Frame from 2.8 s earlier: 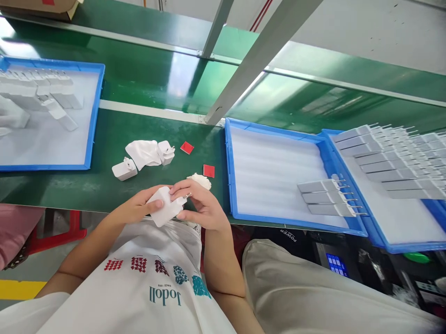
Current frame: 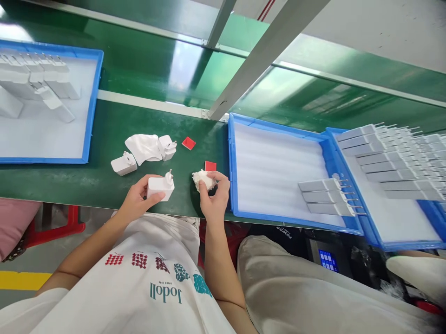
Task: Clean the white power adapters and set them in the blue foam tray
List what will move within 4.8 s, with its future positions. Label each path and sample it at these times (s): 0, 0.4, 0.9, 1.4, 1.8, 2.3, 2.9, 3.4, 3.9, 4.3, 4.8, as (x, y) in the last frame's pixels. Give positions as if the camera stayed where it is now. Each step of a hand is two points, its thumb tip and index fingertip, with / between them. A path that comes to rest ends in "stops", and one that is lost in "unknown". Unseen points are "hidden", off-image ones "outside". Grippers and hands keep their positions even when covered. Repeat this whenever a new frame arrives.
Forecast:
white power adapter: (160, 187) (170, 194) (173, 194) (169, 186) (168, 187) (173, 195) (166, 188) (158, 186) (145, 187) (150, 188) (151, 196)
red square scraper: (210, 167) (210, 167) (210, 167) (210, 167) (210, 167) (210, 167) (210, 167) (210, 167) (211, 162) (183, 193) (172, 197)
left hand: (163, 193)/(161, 182) (174, 200)/(174, 178) (171, 204)/(171, 194) (175, 197)/(164, 186) (172, 197)/(163, 185) (176, 204)/(172, 198) (166, 199)/(163, 181) (156, 192)/(151, 184) (140, 198)/(150, 171) (161, 199)/(156, 176) (159, 198)/(159, 188)
right hand: (202, 182)/(207, 176) (175, 194)/(178, 186) (195, 184)/(186, 178) (176, 188)/(176, 189) (174, 189)/(174, 191) (182, 194)/(179, 197) (205, 177)/(206, 179) (223, 164)/(218, 161) (212, 163)/(216, 162) (181, 193)/(180, 186) (167, 192)/(165, 193)

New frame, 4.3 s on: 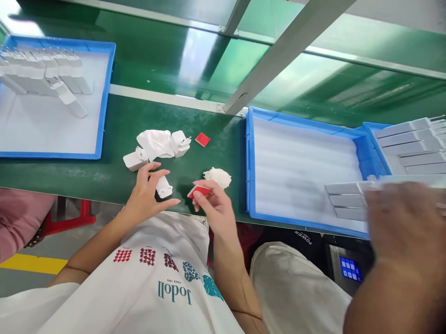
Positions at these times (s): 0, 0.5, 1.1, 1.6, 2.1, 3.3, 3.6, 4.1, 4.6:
white power adapter: (163, 186) (162, 194) (163, 198) (164, 198) (165, 197) (35, 116) (28, 104) (28, 108) (28, 108)
white power adapter: (136, 160) (136, 160) (136, 160) (136, 160) (136, 160) (38, 106) (31, 98) (35, 102) (35, 102)
white power adapter: (180, 143) (180, 143) (180, 143) (180, 143) (180, 143) (180, 143) (180, 143) (178, 142) (161, 174)
red square scraper: (199, 192) (187, 196) (184, 188) (183, 195) (183, 189) (188, 176) (189, 173) (183, 153) (191, 178)
left hand: (174, 197)/(169, 173) (171, 196)/(171, 186) (171, 196)/(173, 188) (170, 195)/(174, 187) (172, 196)/(173, 188) (60, 118)/(2, 91) (50, 107)/outside (74, 124)/(21, 89) (164, 176)/(159, 164)
right hand: (195, 191)/(195, 184) (181, 190)/(178, 191) (177, 183)/(180, 192) (179, 189)/(180, 196) (176, 180)/(178, 188) unknown

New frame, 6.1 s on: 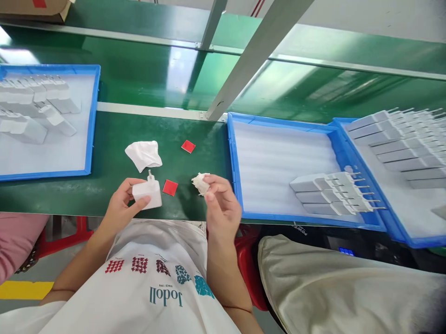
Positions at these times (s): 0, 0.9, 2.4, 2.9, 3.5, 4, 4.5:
white power adapter: (147, 193) (149, 191) (150, 217) (148, 200) (145, 192) (151, 191) (150, 193)
left hand: (150, 196)/(146, 186) (159, 200)/(139, 175) (153, 230)/(163, 214) (148, 210)/(152, 184) (141, 205)/(148, 176) (147, 199)/(148, 186) (155, 199)/(154, 185)
right hand: (208, 190)/(203, 193) (172, 200)/(171, 183) (159, 213)/(159, 216) (215, 190)/(212, 194) (207, 185)/(219, 179) (177, 192)/(178, 181) (168, 195)/(167, 186)

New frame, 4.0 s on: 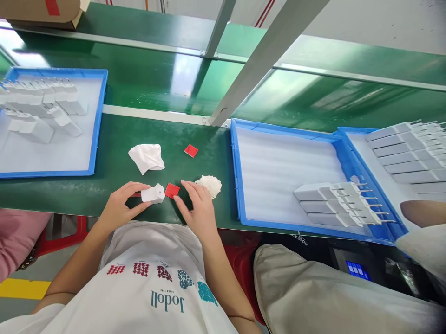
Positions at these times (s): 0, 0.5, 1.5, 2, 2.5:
left hand: (148, 201)/(150, 189) (157, 202)/(156, 188) (158, 201)/(159, 190) stops
right hand: (179, 196)/(180, 185) (169, 198)/(169, 189) (163, 180)/(167, 183) (162, 184)/(167, 187) (162, 188)/(168, 191)

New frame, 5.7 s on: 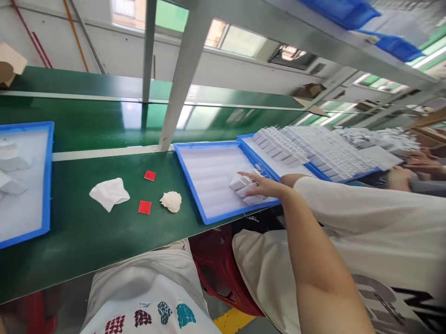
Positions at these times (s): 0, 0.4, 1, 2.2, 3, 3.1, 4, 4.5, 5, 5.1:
white wiping cloth: (109, 193) (109, 193) (72, 201) (82, 201) stops
bunch of white power adapters: (242, 182) (231, 171) (122, 194) (127, 191) stops
bunch of white power adapters: (252, 196) (252, 196) (252, 196) (254, 182) (167, 182) (161, 183) (156, 181) stops
white power adapter: hidden hidden (111, 194) (113, 193) (113, 193) (113, 193) (116, 222) (122, 238) (130, 237) (130, 237)
right hand: (246, 193)/(237, 173) (228, 182)/(219, 164) (127, 196)/(101, 185) (251, 182)/(244, 171) (171, 186)/(152, 179) (165, 188)/(147, 180) (155, 233)/(146, 227) (134, 238)/(130, 237) (141, 232)/(139, 235) (141, 233)/(139, 235)

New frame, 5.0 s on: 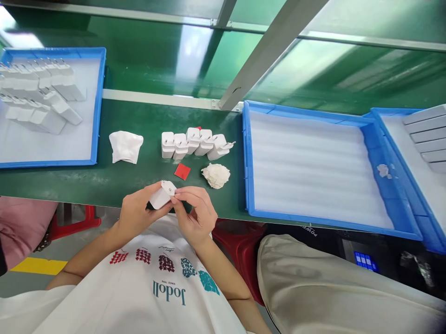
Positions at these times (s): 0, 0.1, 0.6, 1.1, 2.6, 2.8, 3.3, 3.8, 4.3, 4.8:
white power adapter: (162, 195) (162, 195) (168, 212) (163, 192) (156, 196) (156, 196) (162, 200) (161, 188) (148, 181) (150, 179)
left hand: (171, 197)/(163, 184) (172, 198)/(164, 185) (173, 209)/(172, 202) (165, 198)/(167, 184) (152, 210)/(166, 170) (154, 215)/(165, 168) (156, 190)/(177, 186) (155, 177)/(170, 173) (162, 189)/(147, 166) (161, 188)/(147, 171)
right hand: (175, 195)/(173, 198) (175, 196)/(173, 198) (180, 206)/(179, 206) (224, 173)/(224, 176) (161, 202)/(160, 203) (161, 202)/(161, 206) (171, 198)/(168, 199) (210, 190)/(205, 193) (215, 171)/(221, 172) (169, 176)/(176, 163)

